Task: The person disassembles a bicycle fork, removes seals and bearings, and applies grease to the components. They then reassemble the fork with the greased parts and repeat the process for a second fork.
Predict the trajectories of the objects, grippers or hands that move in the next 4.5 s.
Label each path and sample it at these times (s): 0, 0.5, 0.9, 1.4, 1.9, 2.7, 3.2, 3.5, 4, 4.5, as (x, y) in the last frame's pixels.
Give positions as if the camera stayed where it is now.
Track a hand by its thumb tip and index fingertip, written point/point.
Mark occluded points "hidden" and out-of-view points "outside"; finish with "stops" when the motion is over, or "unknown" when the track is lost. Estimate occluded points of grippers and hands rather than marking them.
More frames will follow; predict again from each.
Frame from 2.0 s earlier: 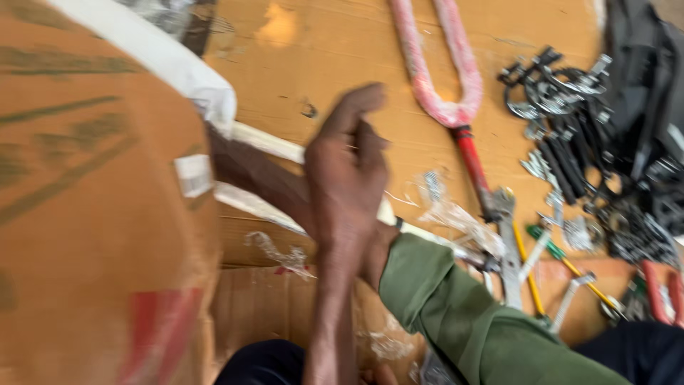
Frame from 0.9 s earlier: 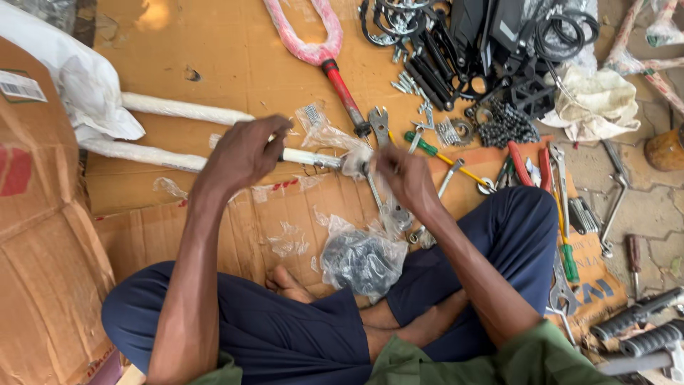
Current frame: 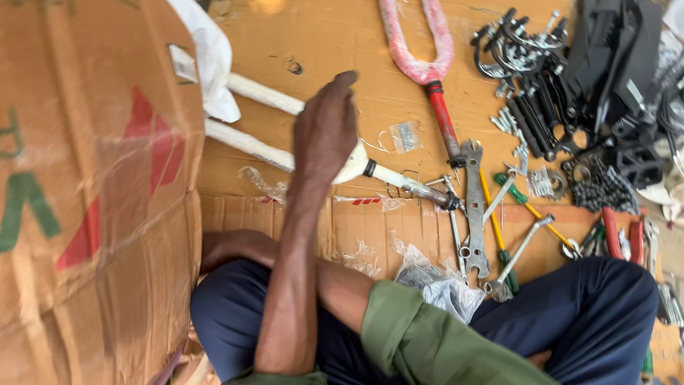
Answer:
white bicycle fork: (355, 160) (355, 160) (358, 186) (451, 195) (372, 88) (360, 80) (363, 76) (367, 78) (360, 83) (358, 83)
left hand: (347, 94)/(348, 72) (330, 114)/(315, 95) (343, 175)/(301, 185) (463, 208)/(438, 176) (358, 145)/(356, 149) (368, 126)/(373, 118) (392, 138)/(404, 142) (393, 138)/(408, 148) (398, 149)/(398, 152) (394, 147)/(392, 162)
right hand: (304, 190)/(304, 187) (389, 206)/(388, 188) (418, 254)/(422, 246) (505, 292)/(502, 289) (418, 148)/(406, 157) (411, 157)/(403, 168) (412, 157)/(420, 160) (404, 152)/(407, 162) (430, 158)/(450, 150) (441, 146)/(442, 144)

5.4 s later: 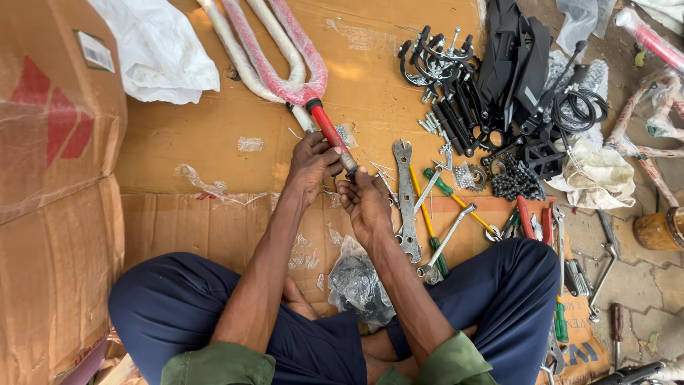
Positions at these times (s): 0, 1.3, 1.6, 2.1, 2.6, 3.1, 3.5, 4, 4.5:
pink and red bicycle fork: (307, 93) (300, 84) stops
left hand: (337, 149)/(333, 137) (330, 144)/(326, 131) (326, 136)/(324, 129) (313, 127)/(324, 125) (323, 133)/(326, 128) stops
right hand: (360, 170)/(358, 177) (358, 169)/(361, 173) (361, 161)/(364, 165) (345, 165)/(357, 161) (367, 151)/(373, 157) (335, 165)/(359, 157) (346, 165)/(363, 163) (355, 177)/(356, 171) (344, 176)/(360, 167)

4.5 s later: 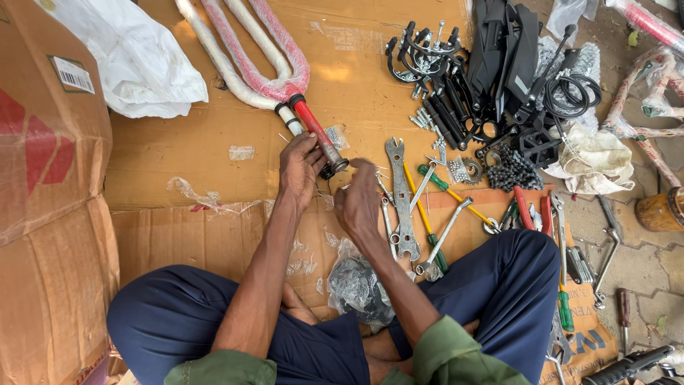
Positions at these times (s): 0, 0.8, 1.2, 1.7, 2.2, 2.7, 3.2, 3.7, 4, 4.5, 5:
black headset rings: (341, 165) (340, 165) (342, 167) (342, 166) (342, 169) (341, 171) (340, 170) (341, 168) (341, 168) (343, 176) (354, 175)
right hand: (339, 178)/(355, 167) (338, 167)/(355, 168) (348, 172)/(350, 161) (343, 165)/(352, 169) (335, 173)/(359, 162) (343, 157)/(360, 159) (338, 164)/(349, 171) (346, 177)/(349, 153) (341, 168)/(351, 159) (331, 176)/(349, 169) (305, 98)/(318, 117)

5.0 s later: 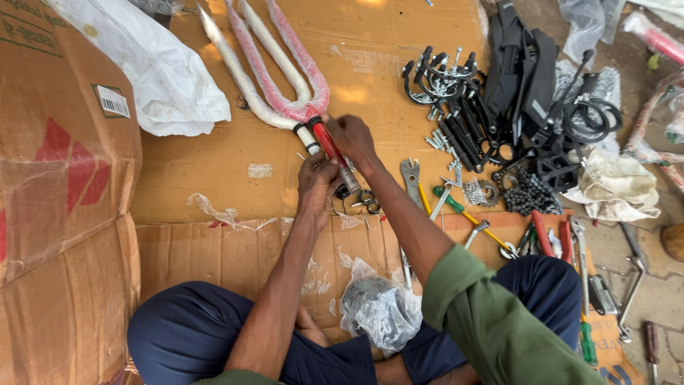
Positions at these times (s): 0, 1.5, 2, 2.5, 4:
white bicycle fork: (289, 121) (290, 118) (292, 118) (275, 105) (268, 110)
pink and red bicycle fork: (308, 109) (327, 108) stops
flat grey multi-spanner: (413, 187) (413, 187) (413, 187) (424, 219) (348, 250)
left hand: (333, 160)/(329, 152) (349, 179)/(331, 180) (349, 182)/(336, 179) (300, 145)/(306, 156) (305, 149)/(311, 172)
right hand: (323, 119)/(335, 137) (371, 209)/(378, 204) (434, 161)/(436, 161) (404, 208)/(418, 202) (347, 250)/(346, 239)

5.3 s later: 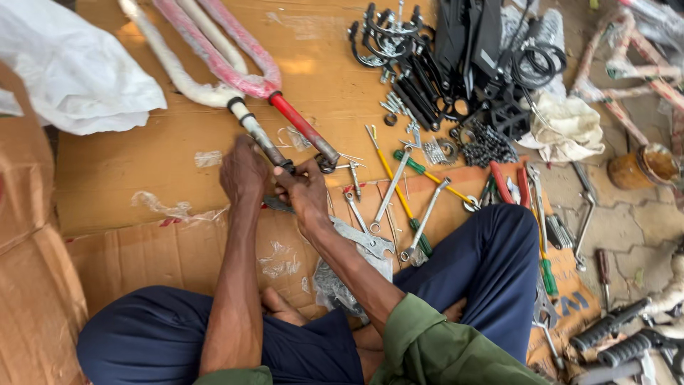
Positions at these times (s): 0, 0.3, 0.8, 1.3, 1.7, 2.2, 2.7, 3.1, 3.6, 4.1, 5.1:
white bicycle fork: (222, 95) (225, 89) (182, 57) (143, 53) (168, 64) outside outside outside outside (245, 39) (228, 48)
large dark open-end wrench: (543, 305) (543, 305) (543, 305) (536, 283) (532, 269) (528, 255) (484, 216) (395, 186) (613, 217) (581, 41) (522, 26)
left hand: (257, 147)/(250, 144) (276, 149)/(273, 124) (232, 95)/(214, 75) outside/(185, 8) outside outside outside outside outside outside outside
right hand: (276, 167)/(292, 173) (279, 168)/(289, 157) (460, 206)/(459, 195) (518, 269)/(524, 259) (507, 265)/(526, 265) (532, 264)/(547, 260) (473, 234)/(469, 213) (365, 214)/(361, 144) (516, 169)/(512, 115) (673, 16)/(661, 12) (619, 9)/outside

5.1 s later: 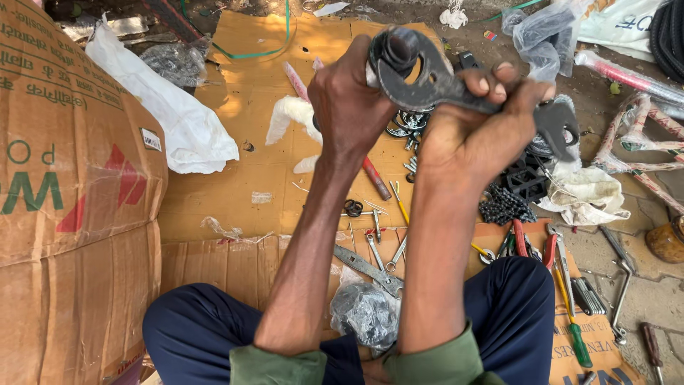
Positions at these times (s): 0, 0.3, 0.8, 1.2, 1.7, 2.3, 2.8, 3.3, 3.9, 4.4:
white bicycle fork: (312, 114) (317, 119) (367, 131) (323, 85) (287, 108) (324, 108) (288, 181) (273, 168) stops
large dark open-end wrench: (481, 98) (500, 83) (499, 80) (338, 174) (492, 203) (521, 237) (526, 251) stops
left hand: (405, 60)/(374, 71) (422, 87)/(418, 73) (475, 143)/(469, 138) (432, 25)/(416, 9) (312, 4)/(307, 19) (391, 140)/(386, 122) (334, 214)/(334, 199) (312, 192)/(327, 194) (315, 192)/(331, 192) (318, 192)/(333, 194)
right hand: (557, 88)/(536, 83) (567, 38)/(545, 45) (424, 12)/(430, 25) (354, 166)/(329, 146) (474, 204)/(471, 193) (505, 220)/(502, 216) (366, 225)/(363, 233) (342, 212)/(353, 197) (335, 207)/(349, 201) (339, 209)/(345, 192)

